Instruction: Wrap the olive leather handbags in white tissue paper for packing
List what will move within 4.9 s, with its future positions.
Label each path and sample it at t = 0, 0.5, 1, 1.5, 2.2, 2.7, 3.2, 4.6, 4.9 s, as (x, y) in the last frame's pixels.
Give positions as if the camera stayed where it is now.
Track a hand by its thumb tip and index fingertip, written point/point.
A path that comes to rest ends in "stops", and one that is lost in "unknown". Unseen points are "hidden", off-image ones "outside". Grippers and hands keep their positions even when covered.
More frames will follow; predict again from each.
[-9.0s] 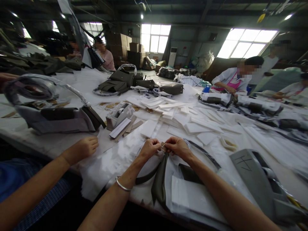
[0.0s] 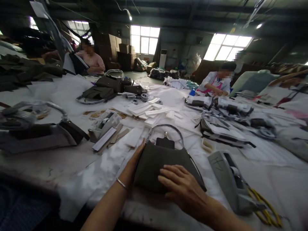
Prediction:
olive leather handbag with gold clasp: (165, 166) (163, 168) (173, 183) (170, 183) (171, 183) (173, 182) (170, 183) stops
left hand: (148, 142)/(152, 143) (149, 151)/(146, 147) (174, 214)/(174, 179) (163, 202)/(168, 189) (169, 199)/(170, 185) (166, 200)/(167, 187) (148, 206)/(157, 189) (142, 146)/(140, 141) (145, 146)/(144, 141)
right hand: (165, 194)/(159, 180) (192, 182)/(177, 174) (191, 218)/(181, 188) (181, 204)/(168, 188) (185, 209)/(176, 189) (169, 194)/(161, 179) (164, 199)/(158, 182) (162, 202)/(158, 172) (161, 202)/(158, 171)

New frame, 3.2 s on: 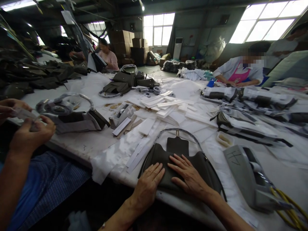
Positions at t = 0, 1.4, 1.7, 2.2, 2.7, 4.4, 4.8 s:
white tissue sheet: hidden hidden hidden hidden (176, 108) (172, 155) (173, 155)
left hand: (158, 182)/(166, 170) (153, 133)/(152, 129) (156, 134)/(156, 130) (172, 125)/(172, 123) (176, 108)/(174, 106) (167, 169)/(176, 164) (177, 174)/(181, 171)
right hand: (173, 179)/(167, 165) (170, 181)/(168, 156) stops

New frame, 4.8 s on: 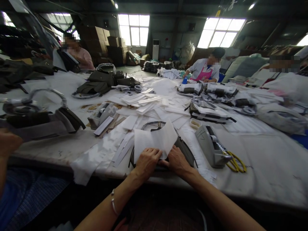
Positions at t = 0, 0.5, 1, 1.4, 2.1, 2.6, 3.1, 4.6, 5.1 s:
white tissue sheet: (155, 142) (160, 142) (161, 144) (161, 145) (159, 143) (161, 142) (162, 145) (161, 151) (161, 153)
left hand: (159, 157)/(162, 153) (159, 159)/(166, 154) (160, 165)/(165, 158) (161, 171)/(164, 157) (162, 170)/(162, 164) (161, 171)/(163, 153) (161, 172)/(161, 156) (158, 144)/(160, 143) (156, 141)/(156, 142)
right hand: (160, 159)/(162, 151) (167, 155)/(167, 158) (164, 155)/(160, 154) (165, 155)/(162, 156) (162, 152)/(160, 154) (163, 154)/(162, 155) (162, 157)/(163, 159) (160, 135)/(156, 133) (160, 137)/(162, 141)

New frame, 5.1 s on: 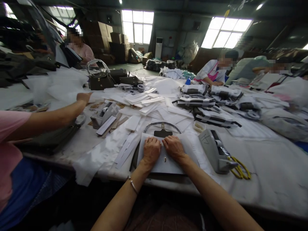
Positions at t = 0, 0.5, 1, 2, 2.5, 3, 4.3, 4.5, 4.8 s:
left hand: (160, 144)/(160, 144) (159, 141)/(157, 144) (160, 141)/(157, 144) (149, 141)/(154, 138) (163, 151)/(167, 157) (165, 161)/(168, 164) (168, 178)/(168, 167) (167, 175)/(170, 169) (167, 174)/(169, 172)
right hand: (164, 140)/(165, 144) (161, 140)/(165, 146) (163, 137)/(166, 142) (167, 138)/(166, 144) (163, 145)/(168, 148) (161, 144)/(168, 150) (167, 160)/(166, 166) stops

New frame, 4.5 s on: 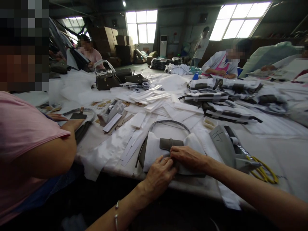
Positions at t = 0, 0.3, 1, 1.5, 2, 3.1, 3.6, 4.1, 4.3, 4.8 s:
white foam padding strip: (138, 120) (138, 120) (138, 120) (138, 120) (138, 120) (138, 120) (138, 120) (130, 116) (178, 135) (174, 151)
left hand: (175, 173)/(178, 168) (174, 173)/(176, 170) (178, 176)/(179, 172) (170, 171)/(172, 164) (168, 165)/(169, 157) (153, 167)/(159, 159) (143, 125)/(139, 121) (117, 123)/(121, 117) (151, 143)/(161, 134) (160, 158)/(164, 152)
right hand: (174, 157)/(175, 164) (174, 158)/(172, 163) (174, 158)/(173, 162) (181, 155)/(178, 153) (181, 161)/(168, 151) (183, 164)/(166, 155) (187, 165)/(166, 154) (187, 165)/(169, 150) (185, 164)/(171, 150) (180, 168)/(180, 163)

